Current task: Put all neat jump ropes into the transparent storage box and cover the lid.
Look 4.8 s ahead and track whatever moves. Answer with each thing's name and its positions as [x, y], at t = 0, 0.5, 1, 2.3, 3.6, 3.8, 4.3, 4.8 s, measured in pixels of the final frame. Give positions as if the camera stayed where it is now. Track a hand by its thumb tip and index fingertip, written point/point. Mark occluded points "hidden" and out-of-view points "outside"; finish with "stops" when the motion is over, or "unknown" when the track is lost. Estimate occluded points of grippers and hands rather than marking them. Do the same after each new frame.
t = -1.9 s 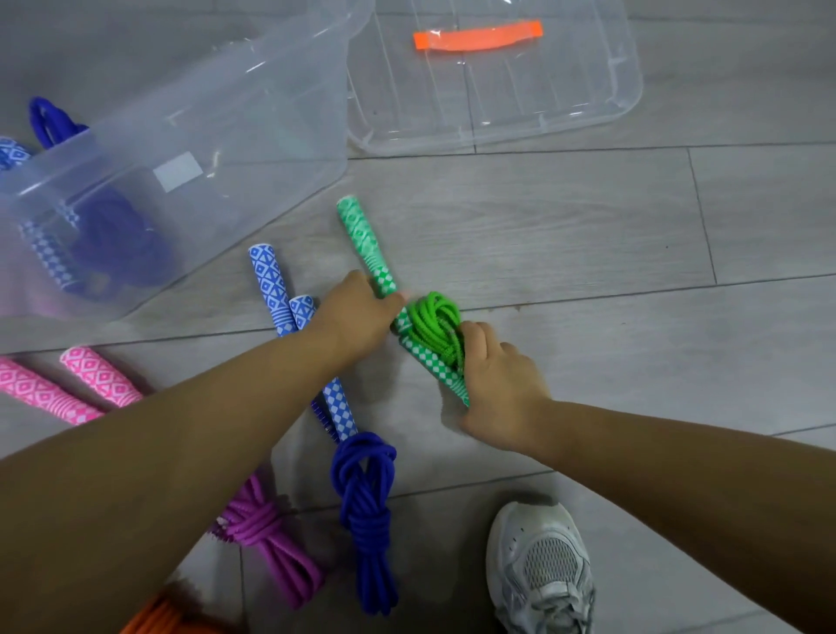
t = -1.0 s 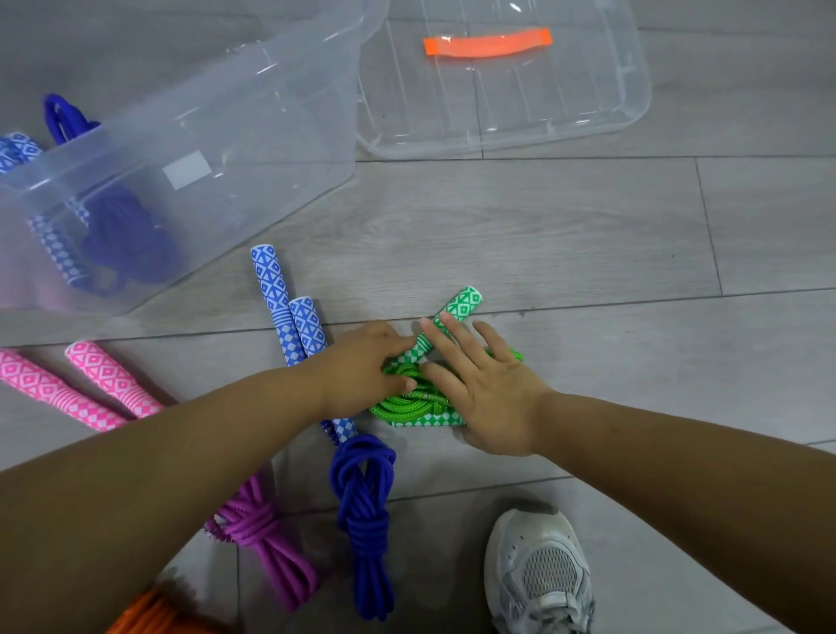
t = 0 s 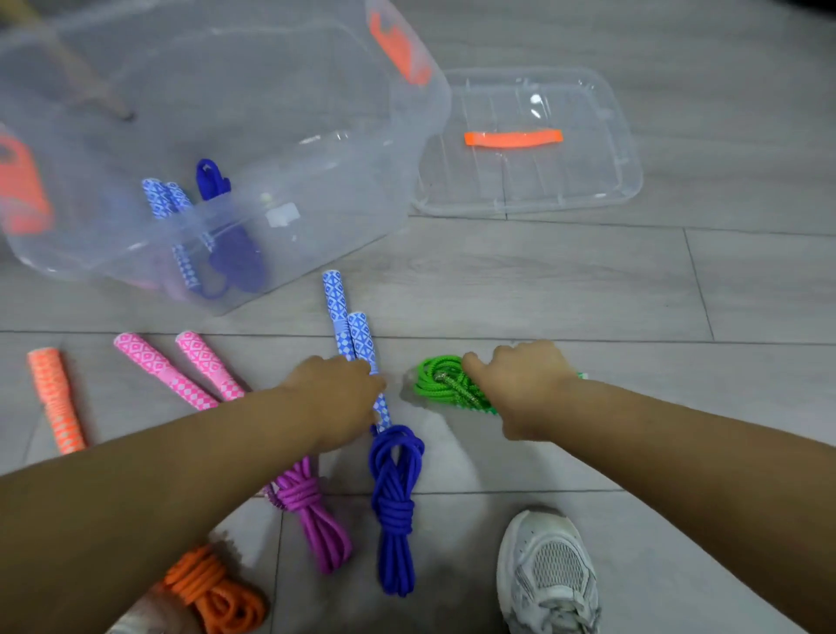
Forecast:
green jump rope: [460, 384] [341, 187] [194, 48] [246, 197] stops
blue jump rope: [389, 451] [389, 451] [389, 451] [389, 451] [389, 451] [383, 440] [414, 417] [425, 418]
left hand: [382, 401]/[375, 380] [198, 264]/[210, 230] [91, 88]/outside [63, 58]/[55, 5] [316, 384]/[330, 357] [325, 366]/[358, 329] [344, 344]/[365, 329] [356, 366]/[354, 353]
right hand: [508, 401]/[467, 342] [383, 261]/[342, 137] [224, 98]/[204, 18] [224, 161]/[228, 147] [373, 447]/[385, 386] [381, 426]/[370, 373] [420, 387]/[409, 355] [428, 389]/[462, 353]

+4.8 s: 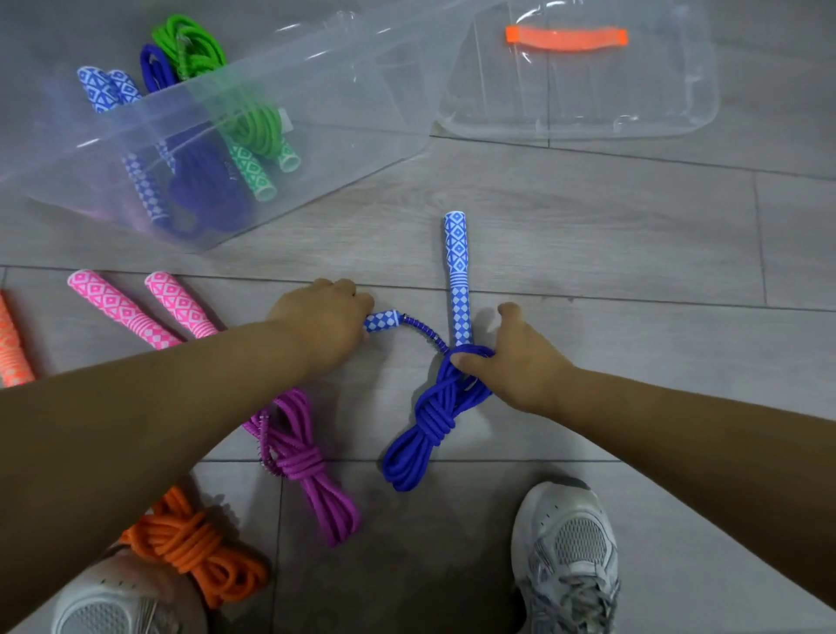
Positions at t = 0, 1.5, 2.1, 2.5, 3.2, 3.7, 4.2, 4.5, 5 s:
blue jump rope: [444, 386] [421, 347] [430, 383] [426, 390] [482, 269] outside outside [289, 75] [296, 87]
left hand: [366, 323]/[363, 308] [396, 276]/[371, 294] [411, 366]/[435, 331] [400, 355]/[413, 355] [288, 318]/[299, 283] outside outside outside outside
right hand: [452, 355]/[489, 313] [453, 386]/[426, 307] [472, 415]/[457, 322] [469, 413]/[441, 349] [535, 349]/[549, 258] outside [299, 38]/outside [276, 107]/[316, 67] [258, 61]/[281, 44]

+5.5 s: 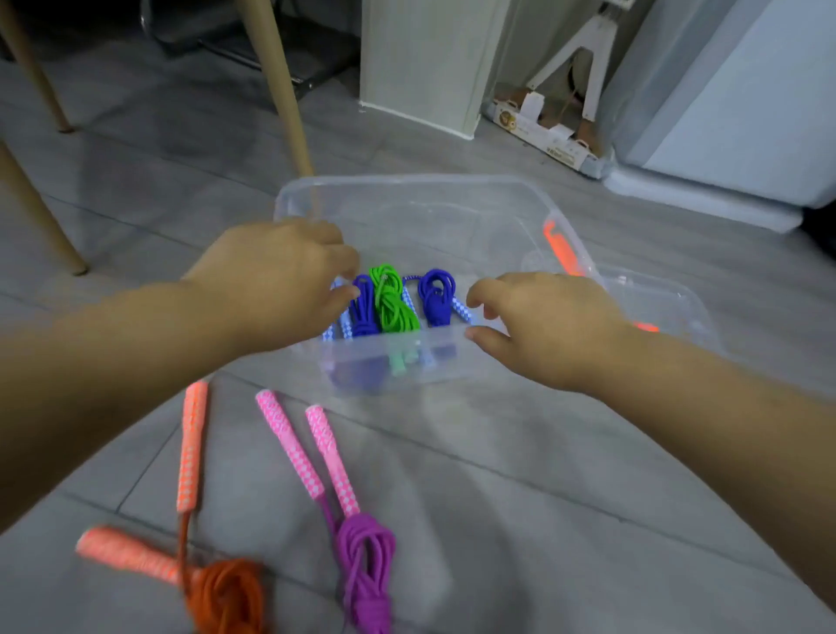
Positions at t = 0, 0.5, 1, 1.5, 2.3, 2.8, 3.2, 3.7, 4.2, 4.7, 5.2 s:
pink-purple jump rope: [353, 536] [353, 536] [364, 564] [435, 538] [427, 568] [414, 563] [480, 479] [450, 480] [452, 489] [519, 478] [559, 233]
left hand: [360, 279]/[348, 278] [320, 591]/[338, 542] [347, 490]/[362, 461] [384, 482]/[394, 465] [435, 521]/[466, 501] [426, 510]/[406, 504] [392, 503]/[385, 490] [428, 483]/[425, 490] [421, 517]/[410, 519] [433, 508]/[423, 476] [408, 242]/[409, 222]
right hand: [464, 319]/[466, 296] outside/[439, 601] outside/[397, 590] [484, 568]/[476, 522] [485, 594]/[473, 502] [461, 616]/[481, 553] [497, 524]/[523, 501] [458, 517]/[493, 473] [465, 558]/[487, 472] [560, 563]/[551, 455] [561, 305]/[582, 238]

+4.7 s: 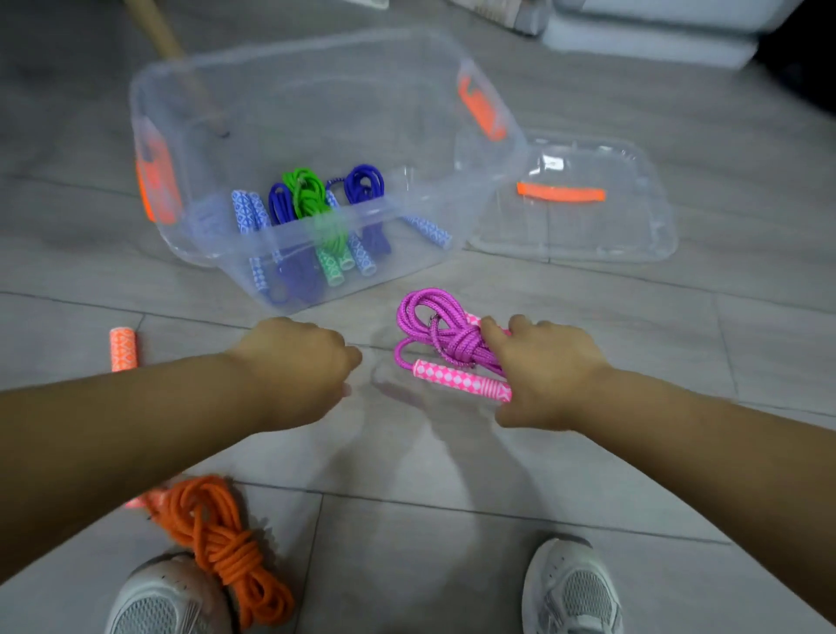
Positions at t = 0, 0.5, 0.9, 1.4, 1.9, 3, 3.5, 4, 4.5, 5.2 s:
pink-purple jump rope: [455, 342] [446, 77] [390, 141] [412, 183] [404, 210] [407, 203] stops
orange jump rope: [216, 539] [216, 539] [216, 539] [216, 539] [216, 539] [216, 539] [216, 541] [342, 442] [396, 408] [398, 374]
left hand: [361, 377]/[353, 355] [283, 108]/[284, 86] [266, 87]/[263, 19] [261, 127]/[259, 54] [269, 112]/[263, 22] [212, 390]/[206, 388] [200, 518]/[243, 483] [353, 389]/[359, 381] [347, 374]/[344, 364] [360, 412]/[353, 406]
right hand: [491, 403]/[477, 312] [449, 138]/[467, 57] [404, 166]/[408, 123] [433, 185]/[429, 166] [385, 225]/[407, 204] [310, 402]/[309, 362] [374, 484]/[381, 458] [406, 436]/[408, 410] [407, 461]/[416, 417] [393, 439]/[429, 387]

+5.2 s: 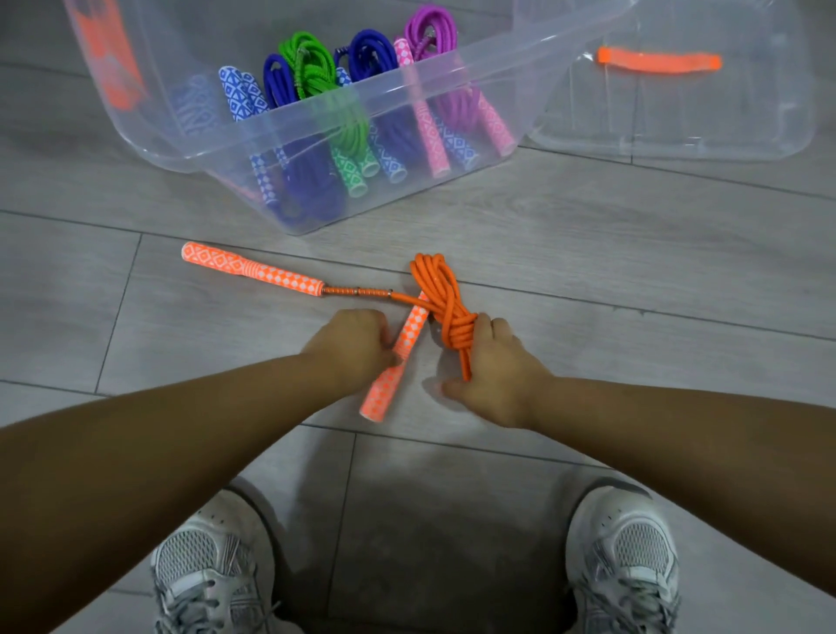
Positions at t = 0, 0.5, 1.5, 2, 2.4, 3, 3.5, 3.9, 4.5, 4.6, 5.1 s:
orange jump rope: [438, 311] [434, 307] [427, 402] [432, 394] [499, 325] outside [351, 42] [365, 71] stops
left hand: [394, 353]/[385, 345] [356, 321]/[357, 341] [398, 406]/[410, 352] [372, 379]/[380, 345] [370, 323]/[374, 289] outside outside outside outside [703, 90]/[650, 104] [576, 186]/[573, 177]
right hand: [431, 385]/[473, 325] [437, 385]/[481, 297] [482, 427]/[474, 370] [472, 413]/[430, 341] [549, 365]/[511, 249] outside [364, 91]/[386, 16] [382, 69]/[397, 44] [763, 13]/[756, 35] [750, 109]/[748, 122] [667, 185]/[702, 124]

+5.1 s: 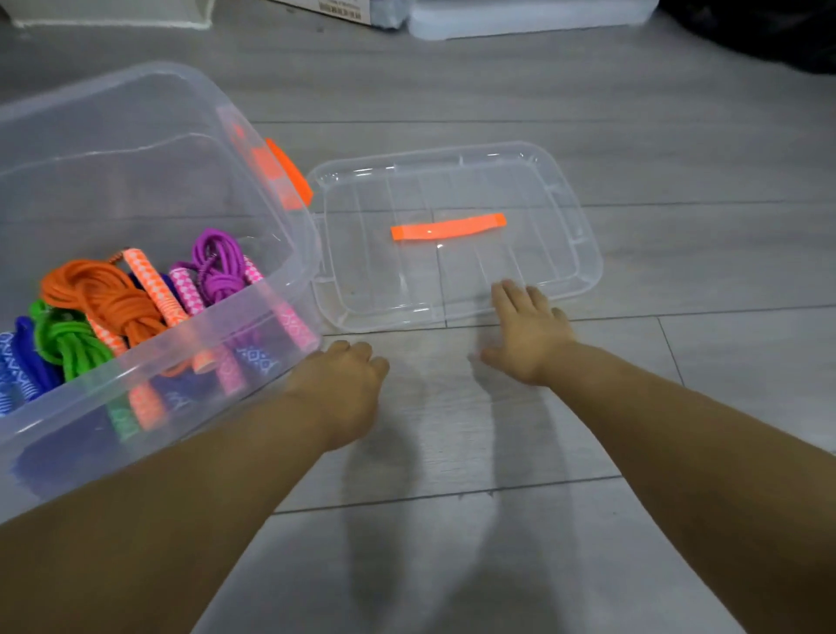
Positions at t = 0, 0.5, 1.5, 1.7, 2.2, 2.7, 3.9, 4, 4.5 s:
clear box lid with orange handle: [449, 230] [499, 327] [465, 579] [445, 543] [429, 544] [434, 538] [132, 204] [55, 222] [67, 247]
left hand: [372, 384]/[375, 368] [383, 419]/[386, 389] [215, 539]/[215, 451] [228, 492]/[211, 424] [254, 573]/[218, 527] outside/[219, 614] outside outside outside
right hand: [479, 347]/[495, 283] [562, 473]/[535, 453] [555, 499]/[533, 426] [556, 485]/[551, 401] [605, 571]/[615, 494] [638, 585]/[617, 514] [590, 230]/[572, 68] [419, 192]/[385, 66] [273, 171]/[238, 123]

